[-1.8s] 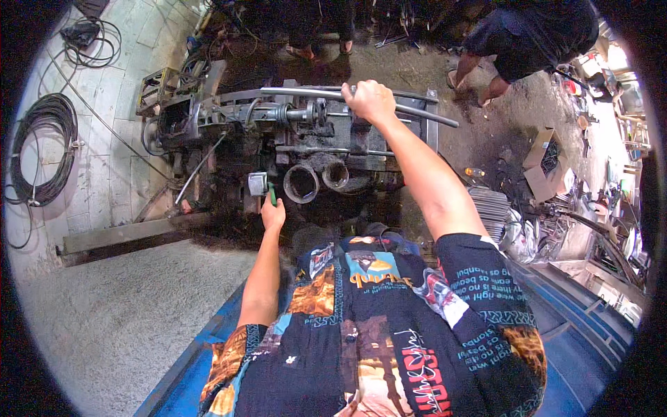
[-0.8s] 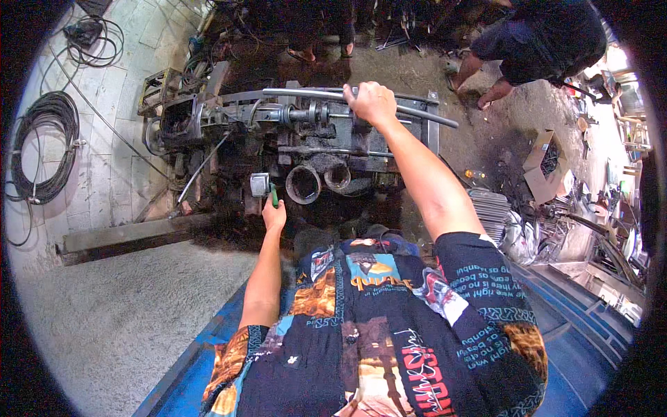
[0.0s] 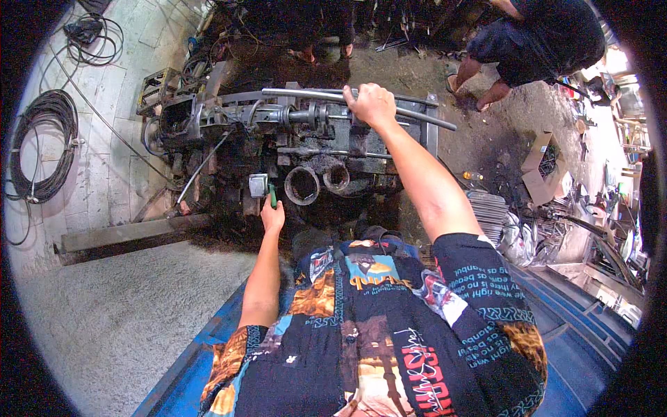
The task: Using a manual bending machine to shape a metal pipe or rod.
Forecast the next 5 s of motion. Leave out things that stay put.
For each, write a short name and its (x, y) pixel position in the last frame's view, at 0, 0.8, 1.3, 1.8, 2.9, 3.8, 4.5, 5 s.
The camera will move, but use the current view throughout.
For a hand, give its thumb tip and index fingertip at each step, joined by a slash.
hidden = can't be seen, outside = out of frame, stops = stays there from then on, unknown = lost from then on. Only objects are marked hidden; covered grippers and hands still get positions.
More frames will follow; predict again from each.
long steel pipe: (361, 100) (359, 101) (358, 100) (358, 100) (356, 100) (350, 99) (344, 94) (344, 94)
left hand: (279, 201)/(270, 194) (280, 200)/(271, 192) (280, 200)/(271, 191) (280, 200)/(270, 192) (276, 198)/(270, 193) (285, 210)/(283, 210) (244, 209)/(240, 207) (216, 197)/(215, 193)
right hand: (346, 89)/(364, 98) (344, 89)/(362, 98) (344, 88)/(361, 96) (343, 88)/(360, 97) (340, 88)/(358, 96) (341, 87)/(360, 95) (299, 123)/(306, 112) (231, 149)/(228, 153)

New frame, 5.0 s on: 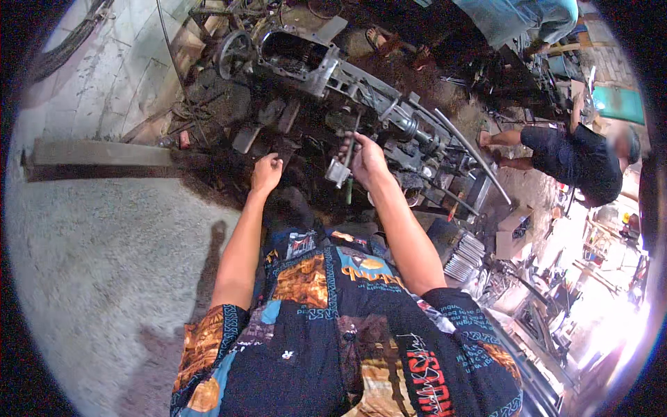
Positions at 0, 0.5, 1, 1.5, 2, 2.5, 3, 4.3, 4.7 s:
thin metal lever rod: (351, 146) (350, 152) (354, 155) (319, 120) (262, 95) (257, 80) (276, 95) (362, 61) (363, 60)
dark metal handwheel: (236, 56) (236, 56) (236, 56) (236, 56) (236, 56) (223, 44) (241, 48) (236, 55) (238, 57)
left hand: (280, 161)/(276, 155) (265, 145)/(261, 139) (257, 151)/(252, 144) (259, 115)/(256, 104) (266, 122)/(270, 107) (225, 45)/(224, 32) (242, 46)/(229, 48) stops
right hand: (354, 133)/(348, 134) (354, 137)/(344, 135) (348, 137)/(346, 140) (319, 111)/(313, 112) (284, 103)/(281, 106) (276, 90)/(275, 88) (289, 87)/(283, 95) (353, 65)/(359, 68) (355, 63)/(359, 68)

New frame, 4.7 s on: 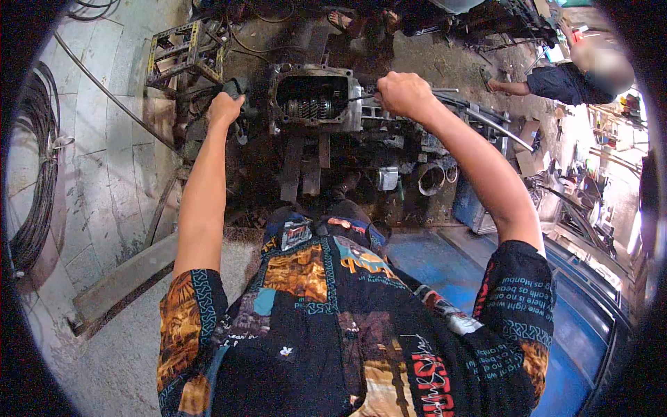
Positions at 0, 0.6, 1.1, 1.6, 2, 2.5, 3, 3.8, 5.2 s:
green-handled switch lever: (401, 188) (401, 188) (401, 188) (401, 188) (401, 188) (401, 188) (401, 188) (401, 188) (379, 186)
thin metal lever rod: (403, 94) (402, 102) (400, 184) (406, 191) (424, 193) (422, 183) stops
left hand: (243, 97)/(227, 103) (242, 101)/(226, 106) (264, 141)/(240, 139) (300, 151)/(283, 139) (300, 162)/(291, 144) (305, 162)/(295, 141) (331, 166)/(328, 146) (398, 184)/(398, 170) (389, 190)/(378, 192)
right hand: (387, 92)/(390, 92) (389, 103)/(393, 102) (398, 189)/(398, 177) (402, 187)/(404, 175) (413, 176)/(413, 165) (411, 160)/(410, 151) (428, 165)/(414, 166) (467, 185)/(466, 179) (487, 128)/(490, 118)

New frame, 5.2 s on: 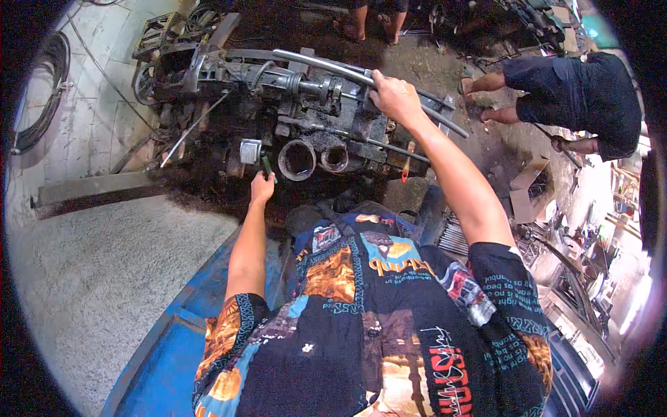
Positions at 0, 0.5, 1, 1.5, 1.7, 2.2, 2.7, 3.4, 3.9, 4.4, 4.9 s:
long steel pipe: (375, 82) (380, 84) (378, 84) (381, 86) (382, 85) (383, 86) (384, 86) (386, 86) stops
left hand: (273, 172)/(265, 173) (269, 157)/(267, 166) (270, 162)/(263, 166) (268, 165)/(261, 155) stops
right hand: (373, 93)/(379, 80) (374, 92)/(383, 81) (377, 93)/(386, 84) (377, 93)/(385, 85) (376, 91)/(386, 85) (378, 92)/(387, 85) (379, 92)/(389, 86) (382, 93)/(391, 87) (384, 92)/(392, 87) (385, 95)/(395, 88) (379, 94)/(394, 79)

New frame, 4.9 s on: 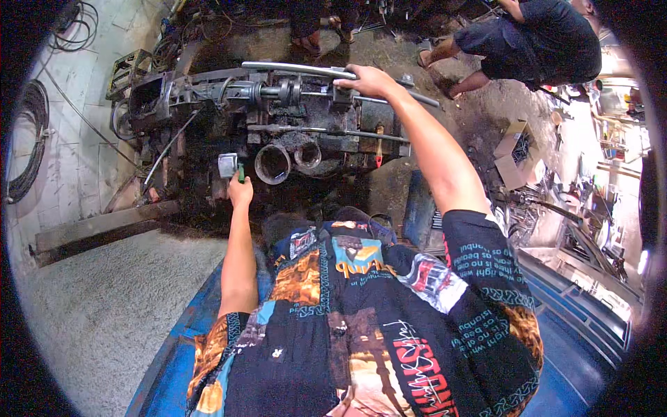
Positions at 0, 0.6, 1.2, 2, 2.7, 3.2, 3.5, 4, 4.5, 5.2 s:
long steel pipe: (344, 75) (351, 76) (351, 77) (354, 77) (356, 77) (356, 78) (356, 77) (357, 78) (363, 78) (363, 76)
green-handled switch lever: (241, 174) (243, 174) (243, 173) (243, 173) (243, 173) (242, 173) (243, 174) (243, 174) (244, 174) (253, 181)
left hand: (246, 176)/(238, 169) (249, 177)/(240, 169) (249, 177)/(241, 170) (249, 177)/(241, 170) (249, 176)/(241, 170) (247, 174)/(240, 171) (247, 175)/(241, 173) (247, 176)/(240, 173) (246, 181)/(244, 180) (245, 187)/(240, 183)
right hand: (335, 84)/(348, 68) (344, 85)/(353, 73) (347, 84)/(356, 74) (348, 84)/(359, 76) (351, 84)/(360, 75) (352, 84)/(362, 76) (352, 85)/(364, 77) (356, 86)/(366, 77) (363, 87)/(374, 76) (362, 88)/(374, 77)

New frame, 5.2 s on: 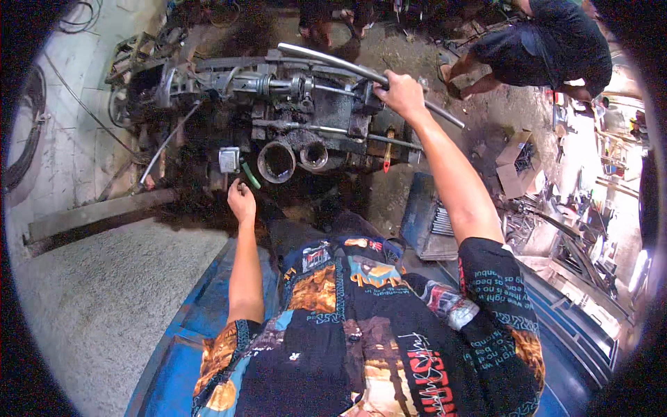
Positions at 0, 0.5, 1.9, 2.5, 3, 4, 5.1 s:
long steel pipe: (377, 77) (395, 84) (395, 95) (390, 88) (387, 95) (384, 74) (377, 89)
left hand: (244, 184)/(239, 180) (312, 91)/(309, 69) (320, 71)/(301, 70) (323, 75)/(314, 71) (369, 151)/(352, 161) (264, 199)/(269, 184) (315, 193)/(307, 188)
right hand: (376, 90)/(388, 79) (399, 99)/(410, 92) (430, 114)/(434, 111) (441, 111)/(444, 108) (416, 44)/(414, 32) (410, 93)/(409, 81) (397, 101)/(389, 93)

